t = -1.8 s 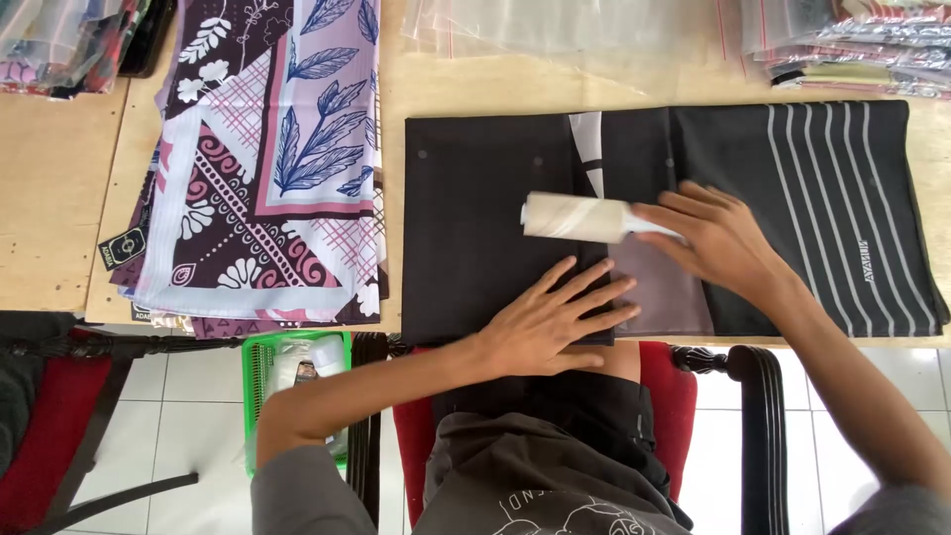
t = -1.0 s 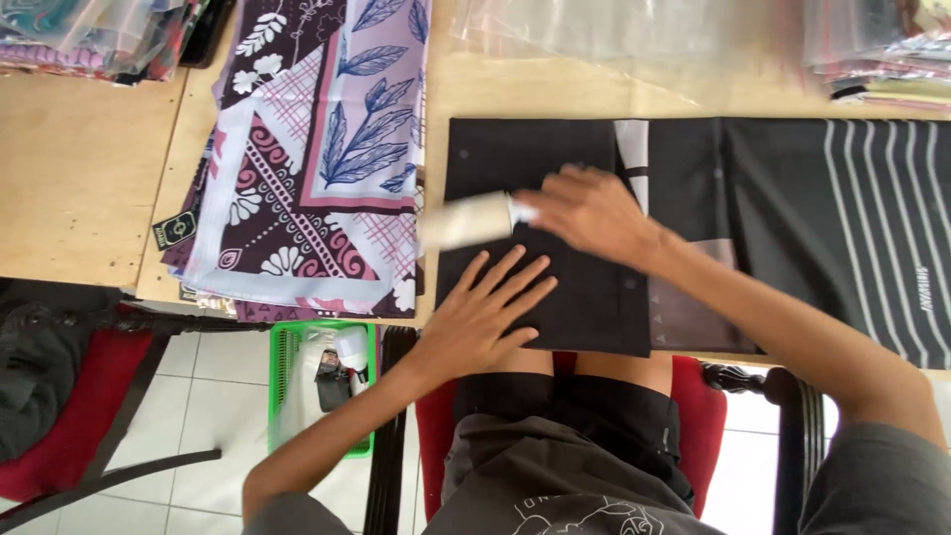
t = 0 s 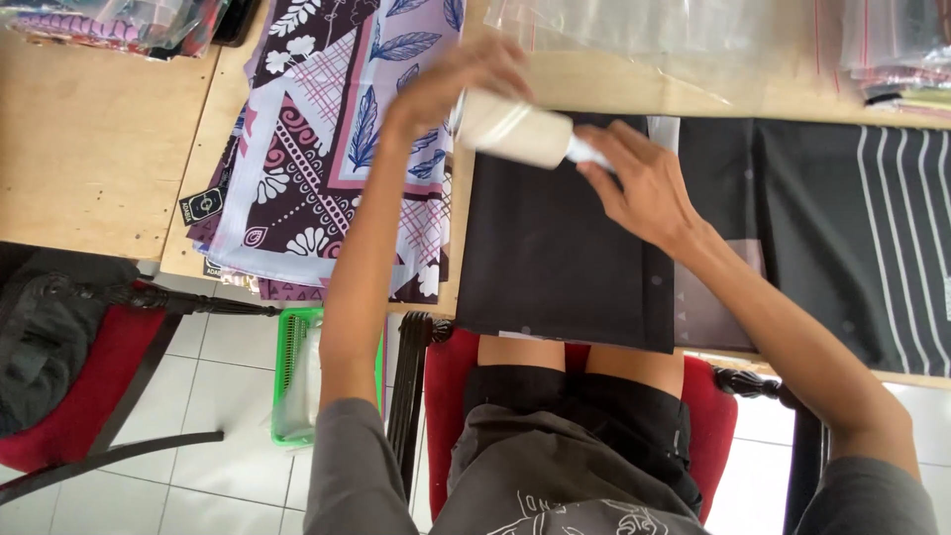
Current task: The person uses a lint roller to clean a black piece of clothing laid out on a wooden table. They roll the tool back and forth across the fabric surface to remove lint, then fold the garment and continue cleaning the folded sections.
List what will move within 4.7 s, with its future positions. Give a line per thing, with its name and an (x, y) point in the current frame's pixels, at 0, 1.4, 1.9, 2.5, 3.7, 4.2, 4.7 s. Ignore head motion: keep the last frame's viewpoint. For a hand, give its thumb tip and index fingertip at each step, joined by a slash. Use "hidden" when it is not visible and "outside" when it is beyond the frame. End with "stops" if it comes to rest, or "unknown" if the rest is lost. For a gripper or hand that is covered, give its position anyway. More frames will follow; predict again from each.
white lint roller: (529, 135) (724, 291) (880, 346) (839, 277) (907, 154) (849, 206) (740, 260)
left hand: (511, 58)/(527, 64) (638, 198)/(657, 156) (646, 231)/(669, 169) (648, 224)/(661, 155) (649, 223)/(661, 147) (644, 230)/(655, 154) (652, 222)/(664, 148)
right hand: (584, 159)/(577, 135) (690, 369)/(667, 363) (818, 415)/(795, 389) (804, 351)/(785, 330) (878, 213)/(864, 207) (827, 276)/(819, 266) (765, 331)/(737, 309)

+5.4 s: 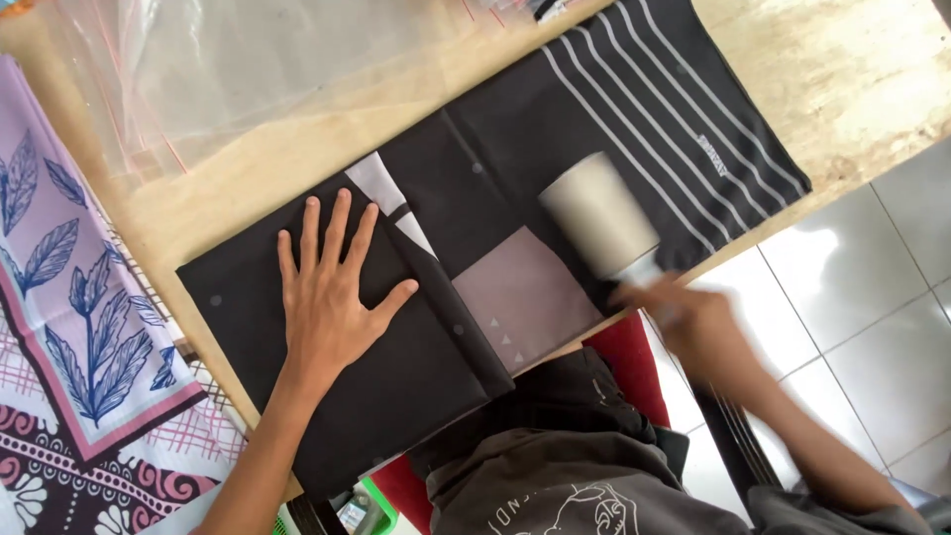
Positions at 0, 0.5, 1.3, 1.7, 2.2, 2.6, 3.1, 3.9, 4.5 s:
white lint roller: (612, 233) (546, 318) (403, 287) (349, 177) (334, 153) (405, 242) (489, 345) (436, 344) (432, 274)
left hand: (416, 279)/(373, 204) (415, 282)/(372, 206) (505, 391)/(521, 346) (487, 379)/(522, 346) (514, 406)/(523, 351) (404, 242)/(402, 200) (393, 225)/(403, 182) (394, 223)/(402, 178) (512, 424)/(506, 341)
right hand: (681, 312)/(620, 295) (585, 388)/(565, 381) (478, 277)/(448, 252) (410, 178)/(397, 158) (398, 162)/(379, 135) (469, 224)/(447, 208) (553, 312)/(517, 296) (501, 322)/(468, 311) (476, 260)/(460, 243)

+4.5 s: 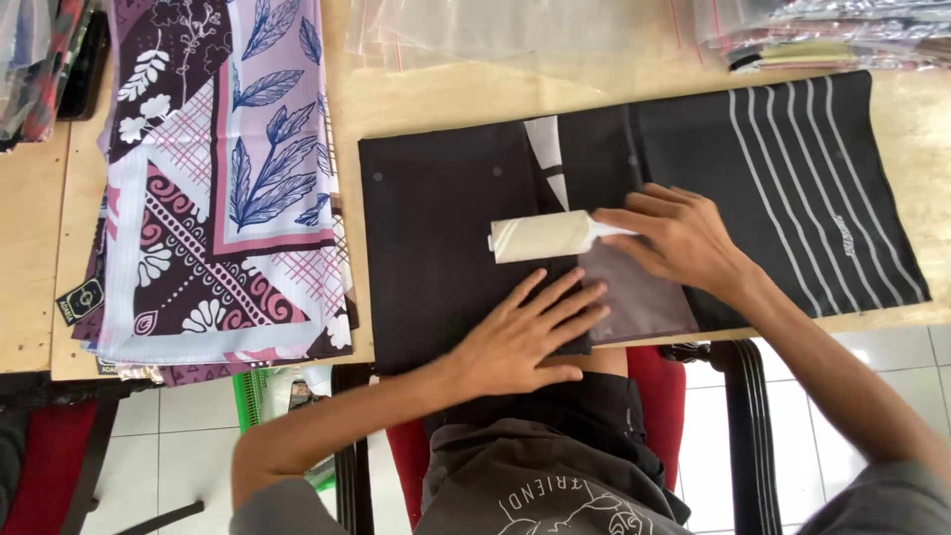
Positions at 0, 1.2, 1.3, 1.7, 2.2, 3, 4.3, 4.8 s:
white lint roller: (559, 235) (435, 173) (412, 239) (383, 113) (396, 116) (414, 301) (420, 374) (438, 294)
left hand: (584, 381)/(605, 311) (535, 381)/(558, 316) (480, 333)/(490, 280) (461, 336)/(472, 286) (455, 337)/(470, 288) (413, 153)/(431, 134) (408, 153)/(431, 129) (408, 152)/(431, 126)
right hand: (604, 236)/(594, 219) (492, 185)/(485, 157) (467, 238)/(461, 220) (438, 123)/(427, 107) (442, 137)/(442, 117) (470, 299)/(456, 278) (478, 373)/(465, 350) (494, 313)/(484, 286)

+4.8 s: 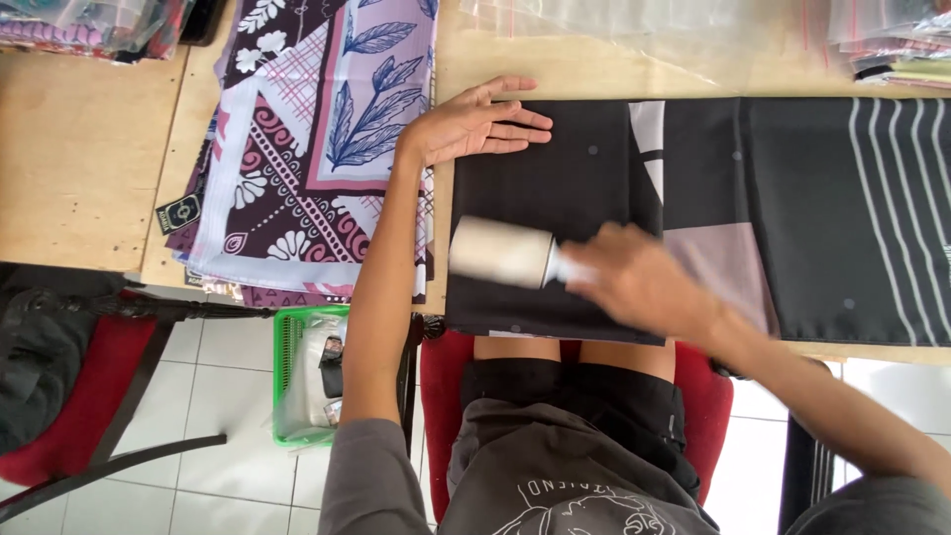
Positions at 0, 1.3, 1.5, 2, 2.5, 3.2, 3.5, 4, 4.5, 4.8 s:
white lint roller: (517, 257) (523, 288) (536, 224) (531, 270) (524, 291) (543, 191) (526, 317) (523, 301) (516, 315) (523, 216)
right hand: (571, 284)/(565, 256) (574, 299)/(559, 273) (592, 248)/(584, 226) (594, 278)/(574, 256) (582, 296)/(556, 276) (603, 226)/(579, 201) (584, 306)/(550, 296) (583, 298)/(554, 284) (572, 311)/(548, 299) (572, 245)/(564, 230)

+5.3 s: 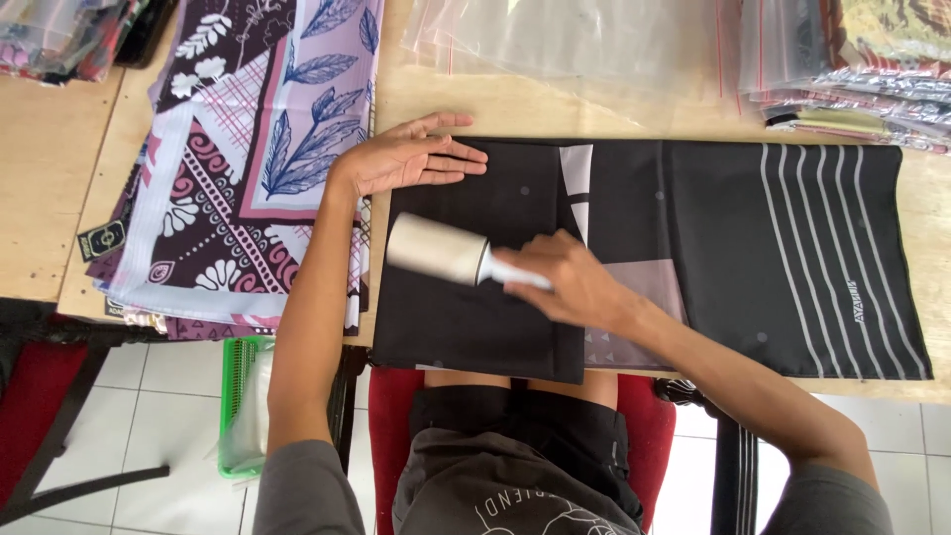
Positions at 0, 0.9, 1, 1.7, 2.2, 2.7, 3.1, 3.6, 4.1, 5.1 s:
white lint roller: (456, 256) (447, 289) (466, 224) (448, 320) (449, 305) (552, 132) (637, 188) (623, 186) (606, 162) (575, 144)
left hand: (448, 140)/(475, 123) (445, 143)/(468, 126) (446, 142)/(471, 125) (444, 141)/(469, 126) (447, 146)/(470, 124) (500, 174)/(495, 149) (558, 206)/(559, 144) (531, 169)/(527, 149) (473, 146)/(458, 143) (445, 132)/(426, 133)
right hand: (508, 284)/(491, 257) (507, 311)/(487, 274) (514, 257)/(507, 233) (504, 334)/(480, 309) (505, 326)/(485, 294) (600, 225)/(596, 204) (641, 260)/(627, 259) (626, 263)/(612, 260) (585, 241)/(600, 249) (578, 216)/(585, 223)

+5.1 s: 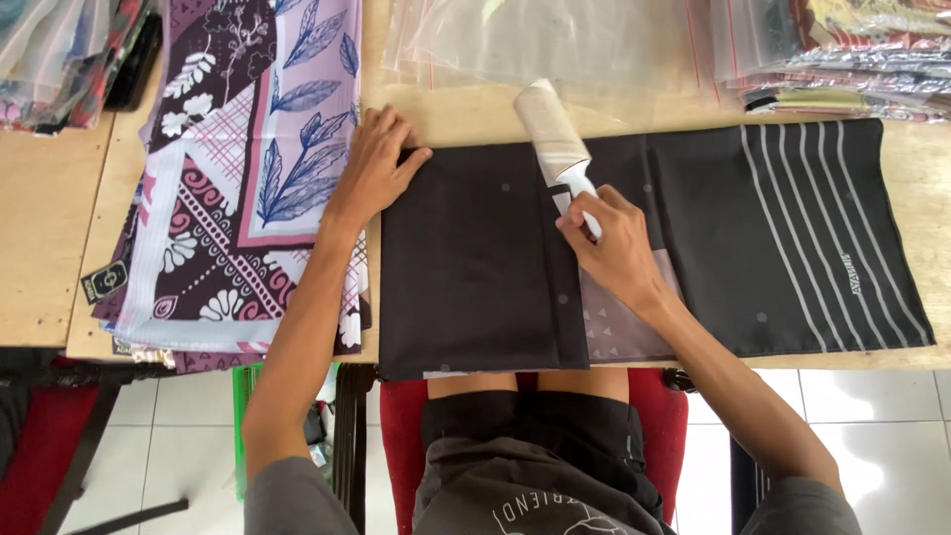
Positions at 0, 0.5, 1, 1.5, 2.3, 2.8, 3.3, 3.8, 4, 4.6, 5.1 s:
white lint roller: (559, 150) (672, 180) (617, 241) (627, 275) (667, 322) (615, 343) (771, 325) (752, 320) (745, 316) (867, 313) (690, 321)
left hand: (431, 149)/(413, 151) (552, 261)/(545, 196) (556, 229)/(547, 160) (554, 222)/(548, 159) (558, 226)/(553, 158) (572, 253)/(579, 192) stops
right hand: (568, 219)/(576, 225) (681, 246)/(664, 243) (637, 315)/(615, 308) (659, 369)/(615, 333) (706, 415)/(675, 397) (636, 446)/(612, 430) (747, 413)/(724, 400) (741, 406)/(720, 396) (740, 435)/(718, 444) (841, 400)/(810, 384) (709, 417)/(674, 392)

